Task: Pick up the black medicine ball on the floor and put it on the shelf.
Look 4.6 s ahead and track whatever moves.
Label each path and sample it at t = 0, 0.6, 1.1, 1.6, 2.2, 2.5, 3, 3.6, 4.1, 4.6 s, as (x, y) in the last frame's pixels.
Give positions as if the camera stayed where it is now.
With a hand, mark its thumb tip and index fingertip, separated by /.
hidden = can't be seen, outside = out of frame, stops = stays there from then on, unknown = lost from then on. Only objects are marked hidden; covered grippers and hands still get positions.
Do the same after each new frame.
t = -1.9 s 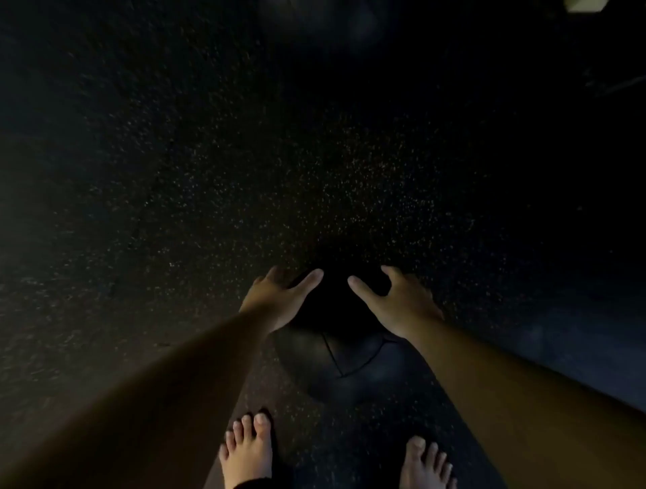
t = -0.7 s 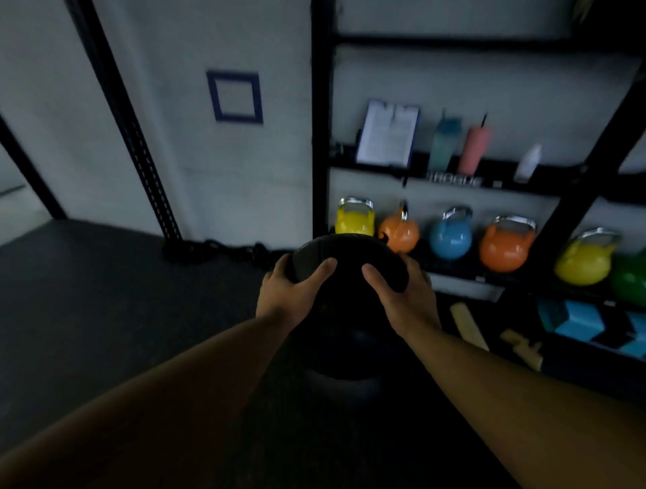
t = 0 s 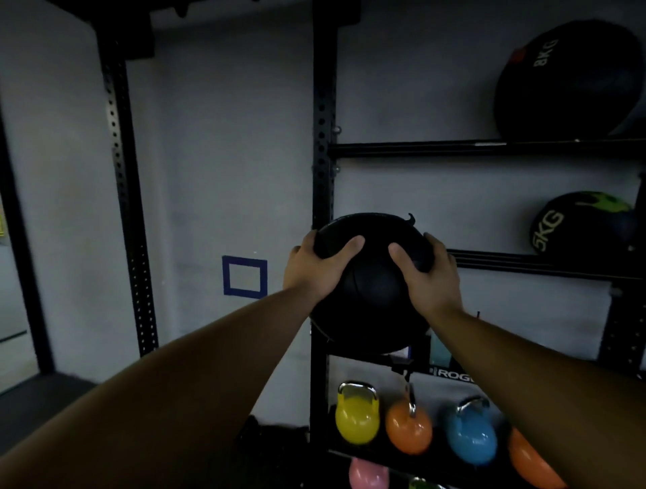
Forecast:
small black medicine ball: (371, 284) (378, 221) (364, 221) (368, 225) (363, 219) stops
left hand: (360, 233)/(324, 229) (372, 185)/(358, 185) (372, 199)/(354, 187) (375, 208)/(362, 195) (362, 247)/(351, 250) (342, 288)/(336, 285) (316, 405)/(303, 397) outside outside outside
right hand: (393, 243)/(421, 229) (389, 192)/(418, 191) (377, 204)/(388, 199) (392, 207)/(391, 211) (387, 241)/(395, 244) (374, 289)/(385, 295) (375, 434)/(390, 443) outside outside outside

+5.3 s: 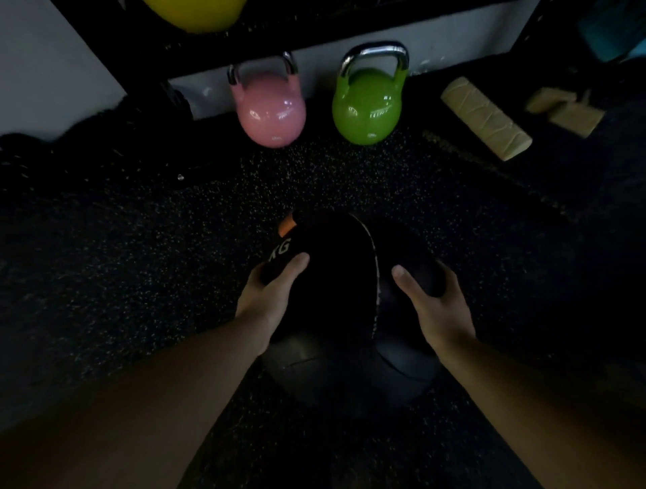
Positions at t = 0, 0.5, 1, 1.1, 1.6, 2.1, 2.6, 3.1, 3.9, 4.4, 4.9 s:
large black medicine ball with orange tag: (351, 311) outside hidden hidden hidden hidden hidden hidden hidden hidden hidden

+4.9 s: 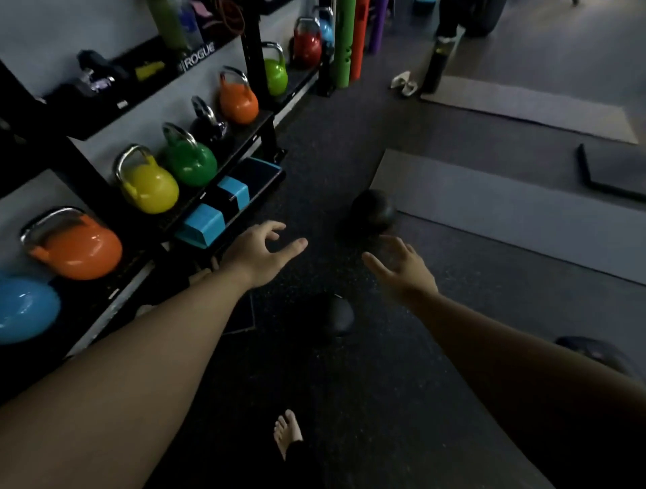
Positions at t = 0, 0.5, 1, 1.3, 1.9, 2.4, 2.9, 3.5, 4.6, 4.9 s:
black 3 kg medicine ball: (331, 316) (331, 316) (332, 317) (331, 320) (294, 253) (183, 81) outside outside outside outside
left hand: (306, 238)/(288, 229) (315, 260)/(306, 259) (320, 293)/(312, 297) (321, 295)/(317, 303) (281, 226)/(275, 237) (127, 16)/(141, 50) outside outside outside outside
right hand: (361, 252)/(378, 236) (334, 273)/(345, 266) (336, 297)/(346, 295) (335, 296)/(344, 298) (301, 228)/(310, 225) (169, 7)/(191, 15) outside outside outside outside

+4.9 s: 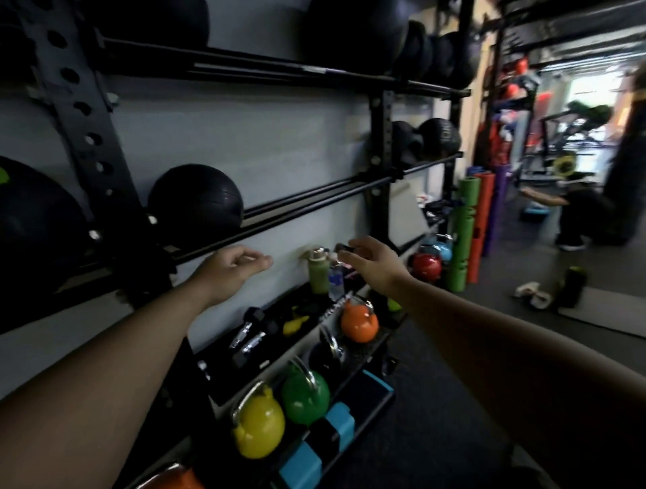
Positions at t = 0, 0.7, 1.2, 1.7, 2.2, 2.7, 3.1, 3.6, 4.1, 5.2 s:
plain black medicine ball: outside outside outside outside outside outside (504, 417) (444, 280) (351, 180) (263, 181)
left hand: (273, 260)/(267, 265) (505, 271)/(476, 273) (600, 280)/(571, 287) (562, 326)/(541, 329) (541, 455)/(516, 448) (523, 469)/(503, 472) (498, 385)/(466, 389) (444, 252)/(420, 257) (352, 144)/(312, 153) (297, 159)/(274, 159)
right hand: (338, 254)/(346, 247) (560, 296)/(564, 290) (627, 294)/(628, 293) (593, 346)/(596, 350) (562, 458)/(565, 466) (551, 475)/(557, 479) (525, 389)/(520, 386) (470, 255)/(458, 251) (381, 154)/(371, 148) (323, 153)/(318, 152)

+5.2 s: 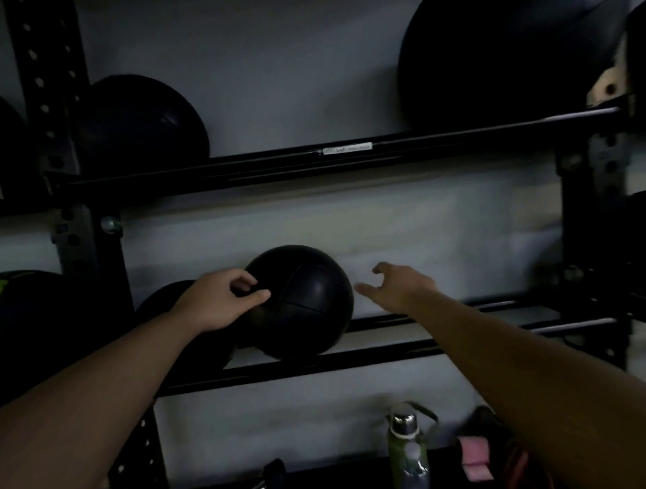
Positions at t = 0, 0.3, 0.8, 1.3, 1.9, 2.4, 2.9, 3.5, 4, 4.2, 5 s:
left hand: (275, 293)/(258, 286) (300, 330)/(292, 307) unknown
right hand: (350, 278)/(373, 268) (426, 321)/(464, 312) unknown

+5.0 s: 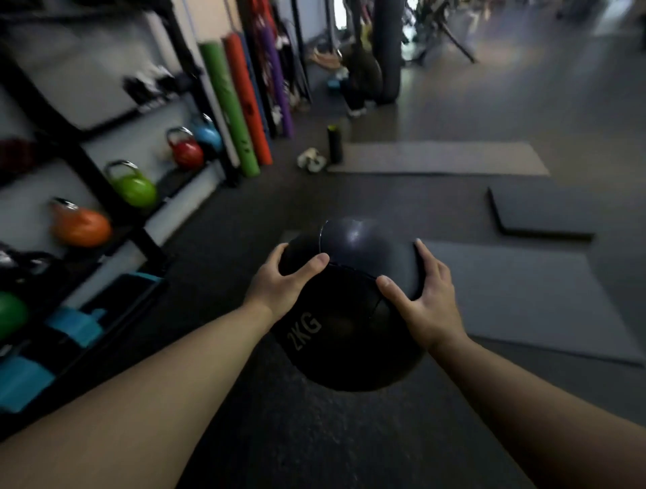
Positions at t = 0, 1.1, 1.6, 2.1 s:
black 2 kg medicine ball: (349, 303) outside outside outside
left hand: (323, 255)/(306, 250) outside outside outside
right hand: (383, 279)/(416, 237) outside outside outside

